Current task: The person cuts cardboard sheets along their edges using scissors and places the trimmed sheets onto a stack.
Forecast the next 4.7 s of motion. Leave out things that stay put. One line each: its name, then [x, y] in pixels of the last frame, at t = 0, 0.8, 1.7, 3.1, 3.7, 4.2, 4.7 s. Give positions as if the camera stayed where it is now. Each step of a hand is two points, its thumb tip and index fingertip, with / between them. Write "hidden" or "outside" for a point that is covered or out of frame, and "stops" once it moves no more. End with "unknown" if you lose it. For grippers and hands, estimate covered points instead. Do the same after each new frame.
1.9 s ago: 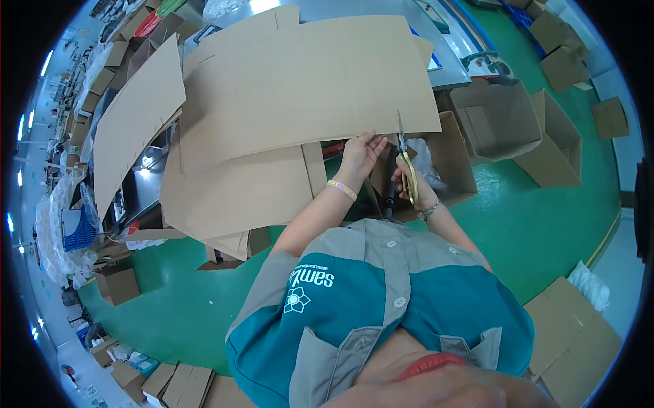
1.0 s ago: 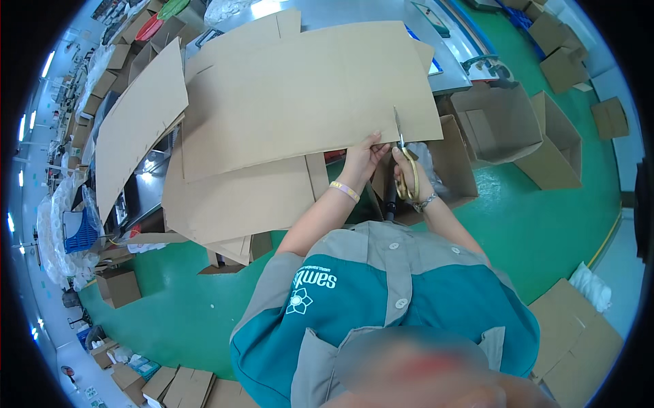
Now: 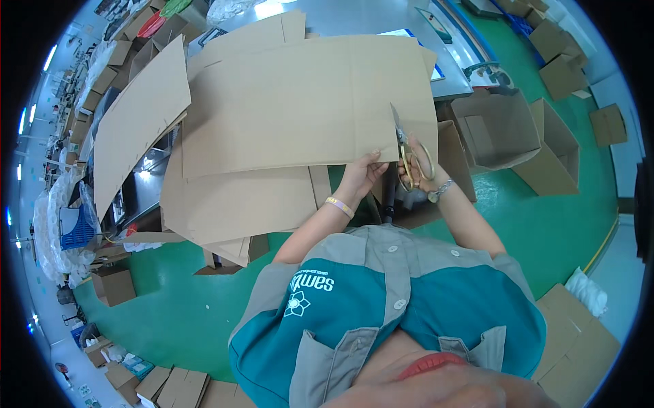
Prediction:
gold-handled scissors: [403, 143] [401, 133] [394, 100] [397, 62] [397, 53] [374, 92] [341, 149]
plain cardboard sheet: [309, 105] [309, 106] [303, 105] [295, 105] [293, 109] [326, 68] [230, 39]
left hand: [375, 150]/[379, 149] [380, 151]/[383, 150] [378, 146]/[381, 145] [387, 155]/[393, 154] [388, 156]/[394, 156] [399, 135]/[404, 123] [221, 76]/[229, 72]
right hand: [415, 133]/[405, 160] [396, 130]/[387, 140] [385, 96]/[379, 104] [389, 58]/[376, 65] [388, 51]/[390, 52] [436, 91]/[419, 89] [337, 170]/[341, 166]

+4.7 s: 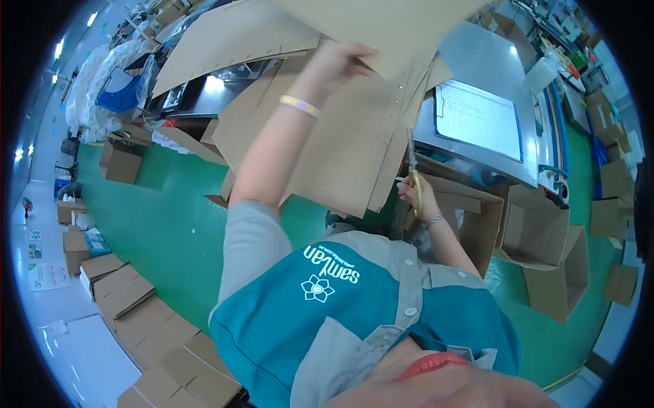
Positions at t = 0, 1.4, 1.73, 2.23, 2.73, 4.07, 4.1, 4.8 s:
gold-handled scissors: [413, 169] [543, 208] [473, 252] [457, 212] [459, 209] [461, 197] [460, 195] [465, 190]
plain cardboard sheet: [383, 20] [250, 28] stops
cardboard sheet with stapled seam: [337, 138] [435, 128] [421, 104] [424, 108] [426, 108] [414, 115] stops
left hand: [370, 47]/[376, 48] [388, 138]/[393, 138] [425, 146]/[430, 146] [436, 162]/[441, 160] [438, 163]/[442, 161] [441, 182]/[445, 183] [440, 181]/[444, 182] [440, 191]/[444, 194]
right hand: [400, 184]/[404, 183] [538, 196]/[531, 194] [469, 254]/[458, 256] [454, 214]/[442, 223] [458, 210]/[443, 222] [463, 195]/[448, 209] [466, 196]/[449, 211] [464, 188]/[449, 192]

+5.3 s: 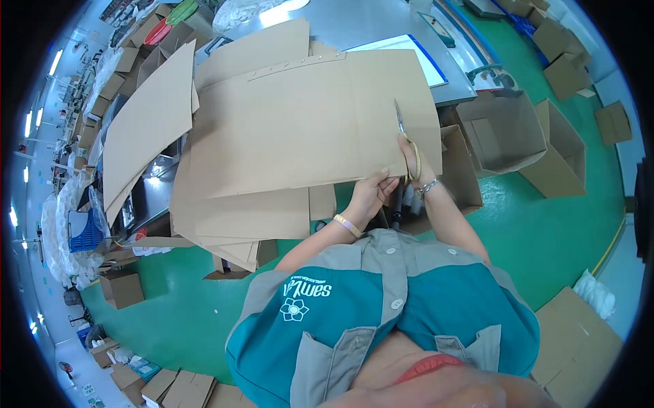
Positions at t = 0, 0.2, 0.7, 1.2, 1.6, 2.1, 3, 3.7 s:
gold-handled scissors: [405, 137] [404, 130] [401, 121] [397, 109] [400, 103] [401, 92] [413, 77] [426, 149]
cardboard sheet with stapled seam: [314, 121] [312, 122] [309, 127] [305, 131] [306, 132] [302, 134] [308, 134] [307, 45]
left hand: [383, 168]/[390, 168] [382, 172]/[390, 169] [384, 177]/[392, 174] [383, 183]/[391, 179] [384, 186]/[392, 182] [384, 191]/[392, 187] [359, 183]/[376, 179] [310, 92]/[313, 89]
right hand: [402, 133]/[393, 136] [399, 128]/[389, 134] [396, 116]/[384, 122] [390, 108]/[380, 114] [392, 102]/[382, 106] [391, 91]/[383, 95] [409, 74]/[400, 76] [408, 162]/[412, 158]

